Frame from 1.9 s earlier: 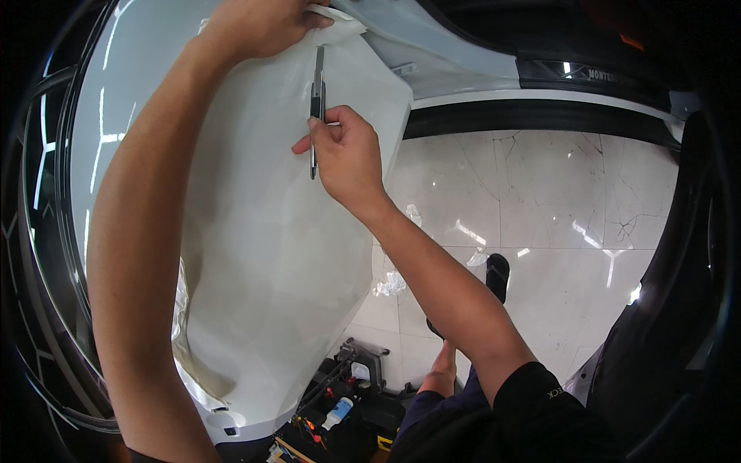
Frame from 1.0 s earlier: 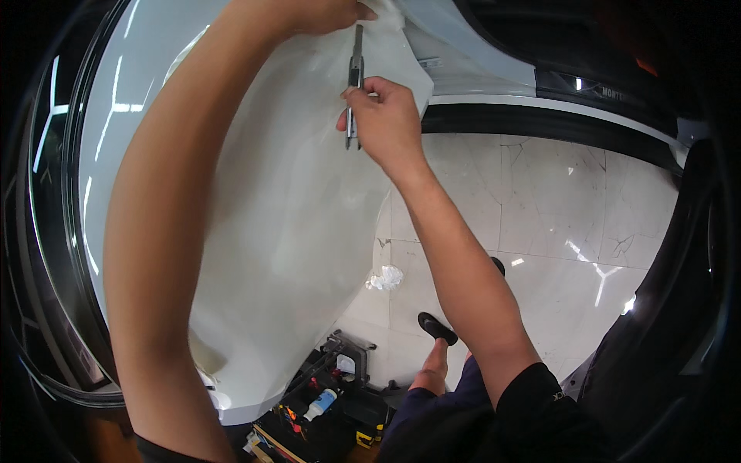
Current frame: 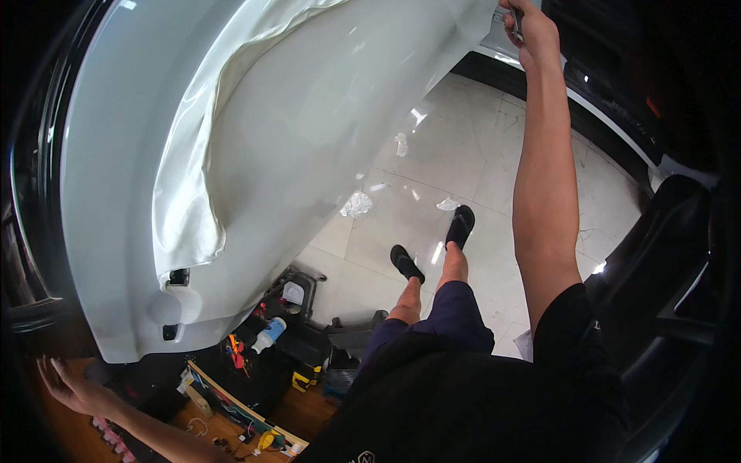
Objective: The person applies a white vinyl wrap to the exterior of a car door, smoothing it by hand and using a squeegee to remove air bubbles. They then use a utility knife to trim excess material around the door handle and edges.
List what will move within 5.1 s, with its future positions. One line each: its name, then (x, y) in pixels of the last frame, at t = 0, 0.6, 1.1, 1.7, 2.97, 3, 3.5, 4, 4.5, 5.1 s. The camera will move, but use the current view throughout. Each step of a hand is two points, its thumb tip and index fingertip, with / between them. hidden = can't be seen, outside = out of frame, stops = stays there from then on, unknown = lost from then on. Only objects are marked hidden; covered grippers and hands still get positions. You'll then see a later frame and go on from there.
silver utility knife: (516, 19) (470, 55) (409, 116) (352, 191) (290, 296) (289, 297) (286, 297) (282, 292) (286, 303) (292, 302)
light grey car door: (208, 133) (222, 147) (223, 161) (220, 206) (197, 292) (202, 298) stops
white vinyl wrap sheet: (295, 145) (295, 145) (295, 145) (295, 145) (295, 145) (295, 145) (295, 145) (307, 152) (293, 184) (292, 198)
left hand: (52, 361)/(41, 356) (85, 354)/(81, 349) (88, 343)/(84, 335) (86, 340)/(82, 329) (97, 351)/(95, 334) (105, 361)/(102, 345) (265, 308)/(258, 301) (260, 292)/(261, 292) stops
right hand: (514, 2)/(503, 7) (468, 41)/(453, 49) (401, 110)/(393, 117) (347, 196)/(345, 201) (286, 300)/(287, 302) (286, 299)/(286, 301) (281, 311)/(283, 313) (278, 312)/(286, 314) (287, 317)/(292, 321) (300, 315)/(310, 320)

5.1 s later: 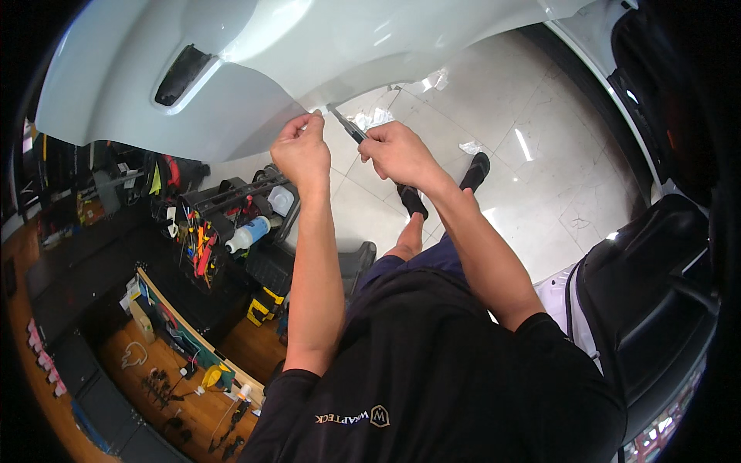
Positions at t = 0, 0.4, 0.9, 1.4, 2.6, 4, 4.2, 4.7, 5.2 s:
silver utility knife: (358, 135) (372, 171) (301, 239) hidden hidden hidden hidden hidden hidden
white vinyl wrap sheet: (399, 29) outside outside outside outside outside outside outside outside
left hand: (316, 113)/(313, 119) (317, 121)/(317, 126) (282, 223)/(302, 216) (202, 238)/(204, 243) (321, 118)/(320, 124) (339, 117)/(354, 140) (353, 122)/(365, 136) (380, 120)/(387, 122) (400, 103)/(404, 107)
right hand: (364, 154)/(370, 168) (374, 179)/(392, 191) (317, 252)/(294, 235) (450, 193)/(453, 180) (499, 136)/(497, 134) (381, 114)/(391, 118) (358, 115)/(384, 111) (354, 117)/(363, 110) (367, 102)/(388, 92)

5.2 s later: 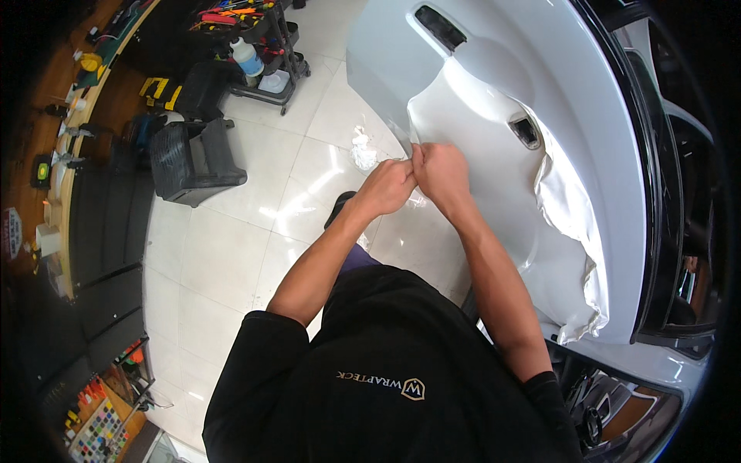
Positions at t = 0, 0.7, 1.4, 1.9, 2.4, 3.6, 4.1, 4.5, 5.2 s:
white vinyl wrap sheet: (509, 208) (506, 198) (513, 204) (519, 201) (512, 212) (533, 219) (527, 217) stops
left hand: (417, 171)/(412, 175) (434, 116)/(399, 134) (418, 136)/(400, 145) (416, 143)/(406, 147) (417, 144)/(399, 145) (439, 126)/(429, 130) (440, 133)/(429, 138) (440, 136)/(429, 140) (464, 79)/(441, 91)
right hand: (414, 147)/(422, 161) (410, 153)/(415, 166) (418, 152)/(426, 162) (414, 108)/(427, 115) (430, 130)/(433, 145) (427, 88)/(447, 94) (448, 98)/(455, 119) (453, 108)/(455, 127) (453, 114)/(454, 133)

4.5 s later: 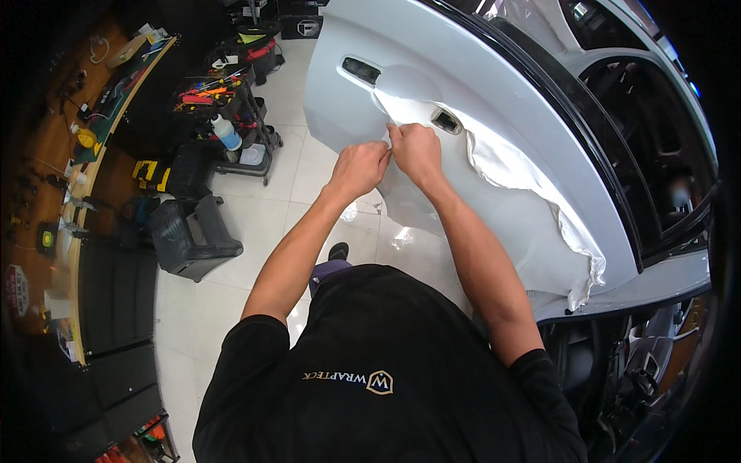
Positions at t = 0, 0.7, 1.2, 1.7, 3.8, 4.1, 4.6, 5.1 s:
white vinyl wrap sheet: (486, 203) (487, 205) (487, 204) (494, 201) (501, 212) (499, 204) (501, 204) (505, 205)
left hand: (388, 153)/(380, 159) (393, 104)/(380, 119) (398, 118)/(384, 129) (397, 145)/(396, 146) unknown
right hand: (390, 128)/(398, 143) (392, 133)/(398, 148) (395, 145)/(404, 157) (381, 117)/(396, 137) (393, 124)/(396, 146) stops

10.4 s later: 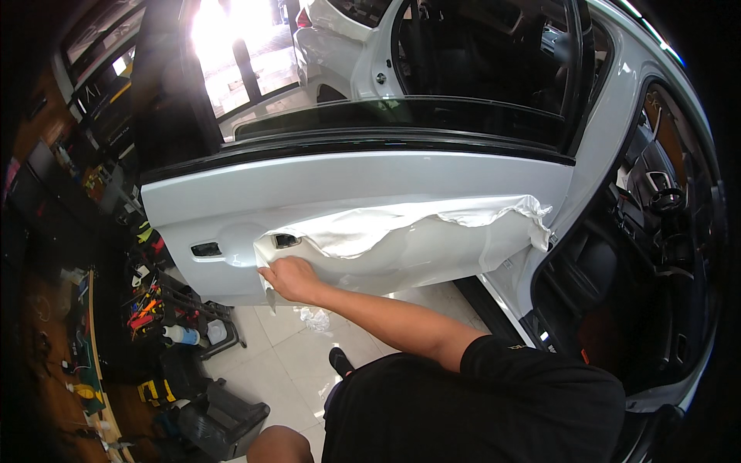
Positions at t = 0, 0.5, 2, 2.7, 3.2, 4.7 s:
white vinyl wrap sheet: (396, 245) (394, 246) (393, 246) (394, 245) (393, 246) (285, 282)
right hand: (262, 270)/(280, 281) (262, 271)/(281, 282) (261, 271)/(279, 282) (261, 272)/(280, 282) (260, 272)/(279, 283) (252, 323)/(275, 334)

